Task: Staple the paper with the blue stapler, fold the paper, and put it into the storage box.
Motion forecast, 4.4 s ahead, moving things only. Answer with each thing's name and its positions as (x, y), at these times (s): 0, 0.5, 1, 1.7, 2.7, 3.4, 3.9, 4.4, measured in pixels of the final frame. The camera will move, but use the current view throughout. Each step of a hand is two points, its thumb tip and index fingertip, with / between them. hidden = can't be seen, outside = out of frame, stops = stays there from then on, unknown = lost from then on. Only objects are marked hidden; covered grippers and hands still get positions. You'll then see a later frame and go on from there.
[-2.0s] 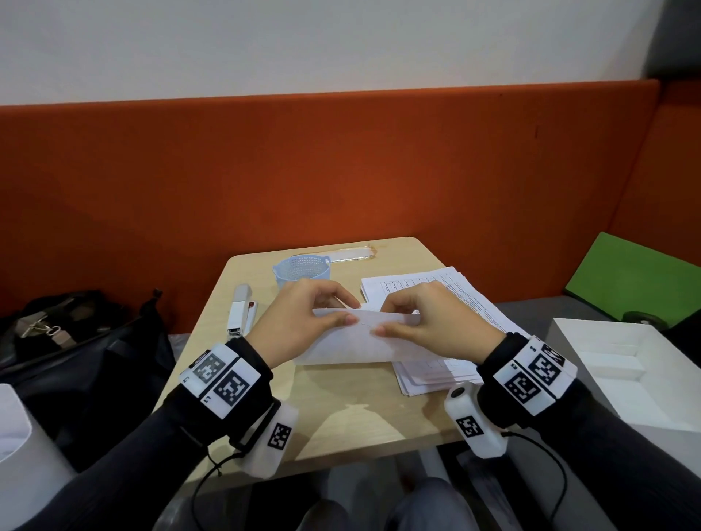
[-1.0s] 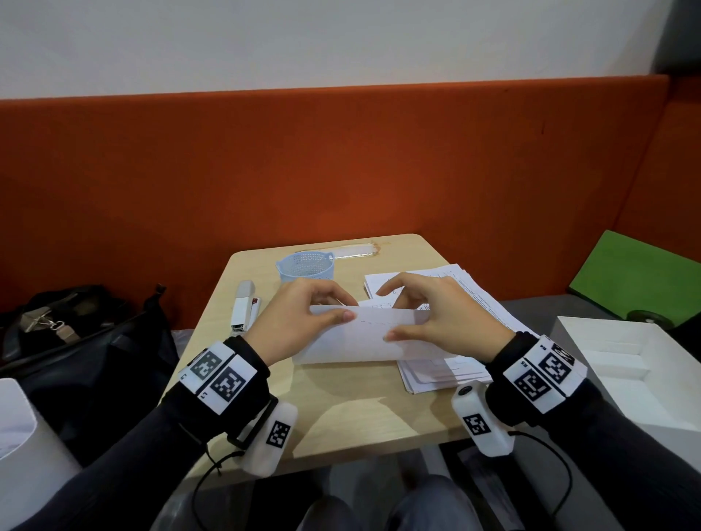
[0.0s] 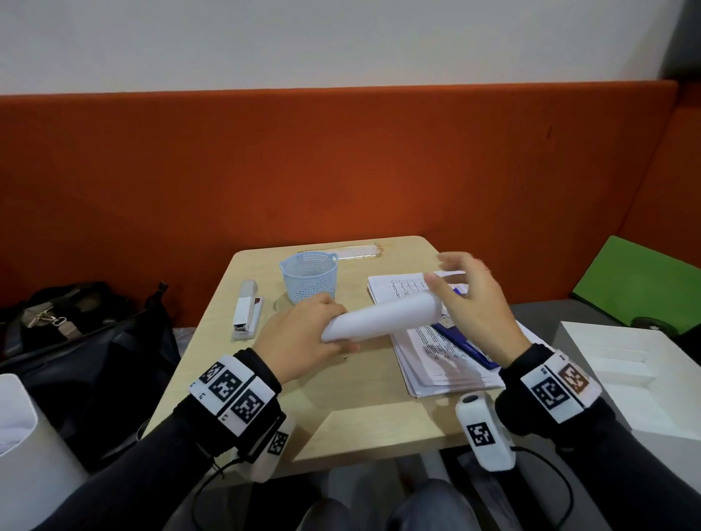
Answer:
folded white paper: (379, 317) (368, 314) (382, 324) (386, 320) (314, 311) (30, 314) outside outside
blue stapler: (466, 343) (466, 343) (466, 343) (466, 343) (420, 327) (126, 396) (30, 428) hidden
white stapler: (246, 310) (246, 310) (246, 310) (246, 310) (225, 306) stops
left hand: (360, 346)/(349, 329) (359, 293)/(361, 286) (374, 310)/(357, 263) (398, 332)/(382, 279) (297, 330)/(303, 318) (14, 360)/(12, 343) outside outside
right hand: (429, 273)/(436, 256) (394, 293)/(383, 292) (382, 295)/(372, 282) (380, 270)/(372, 277) (339, 268)/(349, 261) (66, 261)/(106, 269) outside outside

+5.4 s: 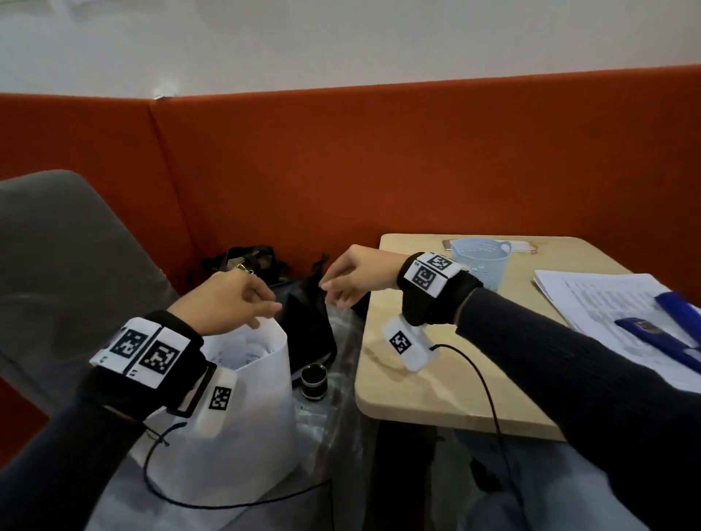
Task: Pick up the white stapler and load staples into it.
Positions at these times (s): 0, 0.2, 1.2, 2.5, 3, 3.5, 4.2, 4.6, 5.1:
blue stapler: hidden hidden hidden hidden hidden (468, 281) (499, 260) stops
white stapler: hidden hidden (432, 281) (424, 282) (414, 295) (407, 303) (417, 318) (463, 316) (523, 267)
left hand: (283, 303)/(278, 303) (351, 293)/(347, 292) (448, 290)/(416, 265) (433, 279)/(407, 284) (416, 299)/(399, 303) (415, 306)/(390, 308) (426, 328)/(412, 310) (464, 309)/(456, 303) (515, 256)/(522, 250)
right hand: (324, 286)/(324, 292) (396, 281)/(391, 285) (662, 336)/(694, 334) (499, 315)/(522, 316) (487, 332)/(487, 312) (433, 296)/(450, 287) (481, 324)/(476, 318) (507, 324)/(499, 315) (549, 305)/(543, 289)

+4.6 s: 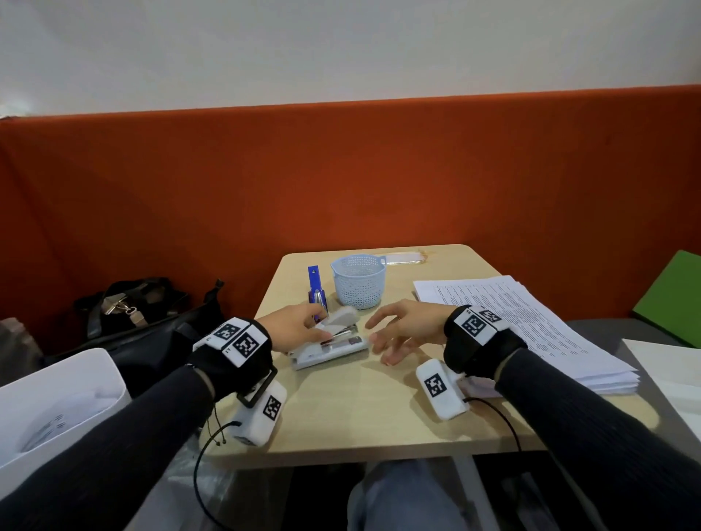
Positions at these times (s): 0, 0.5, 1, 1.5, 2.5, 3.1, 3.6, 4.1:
white stapler: (331, 338) (383, 284) (375, 260) (353, 256) (362, 272) (379, 332) stops
light blue basket: (359, 280) (359, 280) (359, 280) (359, 280) (401, 286) (401, 284) (387, 273) (376, 262)
left hand: (331, 332)/(327, 325) (375, 273)/(384, 267) (359, 247)/(362, 235) (344, 251)/(340, 240) (356, 269)/(354, 257) (378, 334)/(385, 320) (370, 283)/(353, 276) (362, 275)/(359, 266)
right hand: (370, 342)/(369, 332) (410, 318)/(411, 302) (398, 290)/(395, 280) (377, 282)/(369, 270) (434, 275)/(421, 261) (429, 279)/(422, 273) (410, 268)/(407, 258) (392, 263)/(396, 255)

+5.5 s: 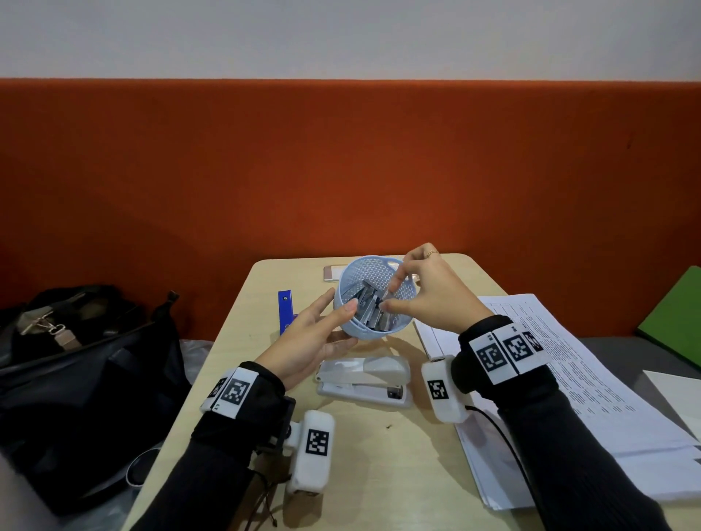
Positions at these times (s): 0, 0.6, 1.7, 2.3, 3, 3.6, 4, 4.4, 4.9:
white stapler: (365, 380) (365, 380) (367, 380) (363, 335) (333, 287) (290, 294) (268, 295) (258, 303) (271, 305)
light blue basket: (375, 297) (364, 313) (356, 315) stops
strip of staples: (384, 300) (380, 308) (402, 271) (403, 247) (381, 259) (360, 273) (352, 286) (332, 313) (333, 324)
left hand: (356, 306)/(356, 287) (338, 299)/(358, 303) (370, 384)/(379, 368) (352, 318)/(366, 306) (331, 293)/(325, 268) (257, 252)/(267, 244) (207, 263)/(220, 247) (188, 269)/(234, 263) (211, 264)/(252, 259)
right hand: (380, 308)/(392, 297) (379, 306)/(392, 308) (399, 277)/(404, 270) (399, 251)/(404, 251) (380, 265)/(381, 263) (359, 278)/(358, 276) (349, 294)/(351, 291) (330, 322)/(332, 315) (335, 326)/(332, 306)

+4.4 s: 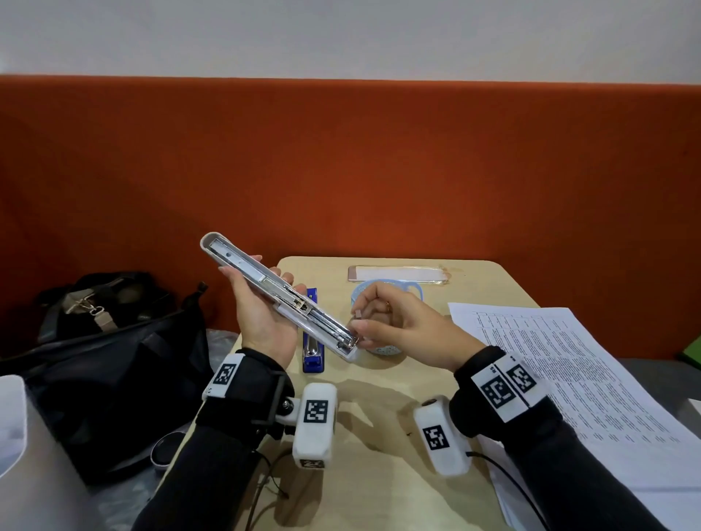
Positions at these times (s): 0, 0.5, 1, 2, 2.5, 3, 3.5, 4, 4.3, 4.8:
white stapler: (285, 299) (298, 302) (304, 302) (303, 305) (304, 307) (303, 306) (300, 305) (296, 302) stops
left hand: (221, 261)/(265, 258) (243, 258)/(282, 254) (252, 257)/(289, 255) (249, 263)/(283, 262) (251, 264)/(285, 265) (251, 263)/(286, 263) (244, 264)/(279, 260) (241, 264)/(274, 260) stops
right hand: (356, 322)/(358, 316) (360, 326)/(359, 306) (370, 334)/(351, 322) (367, 317)/(351, 311) (375, 317)/(348, 314) (377, 319)/(347, 314) (358, 319)/(354, 307) (353, 327)/(356, 314) (350, 318)/(354, 313) (348, 329)/(354, 314)

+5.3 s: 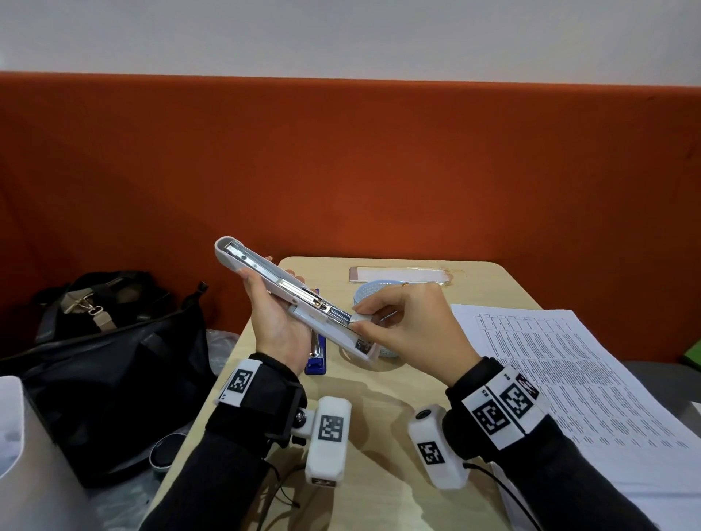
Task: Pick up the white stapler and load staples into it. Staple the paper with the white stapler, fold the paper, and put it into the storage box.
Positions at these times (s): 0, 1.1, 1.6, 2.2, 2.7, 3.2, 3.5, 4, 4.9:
white stapler: (297, 300) (298, 300) (290, 297) (329, 295) (358, 273) (419, 283) (515, 295) (662, 444) (642, 442)
left hand: (242, 266)/(275, 259) (245, 265)/(277, 258) (233, 267)/(268, 260) (305, 256)/(310, 246) (368, 287)/(353, 265) (359, 276)/(376, 257) (351, 257)/(386, 256) (524, 381)/(488, 381) (550, 450)/(551, 447)
right hand: (355, 324)/(357, 314) (349, 335)/(357, 319) (346, 360)/(349, 314) (349, 333)/(376, 323) (375, 279)/(372, 268) (434, 239)/(419, 264) (515, 234)/(485, 258) (637, 374)/(612, 404) (605, 378)/(592, 427)

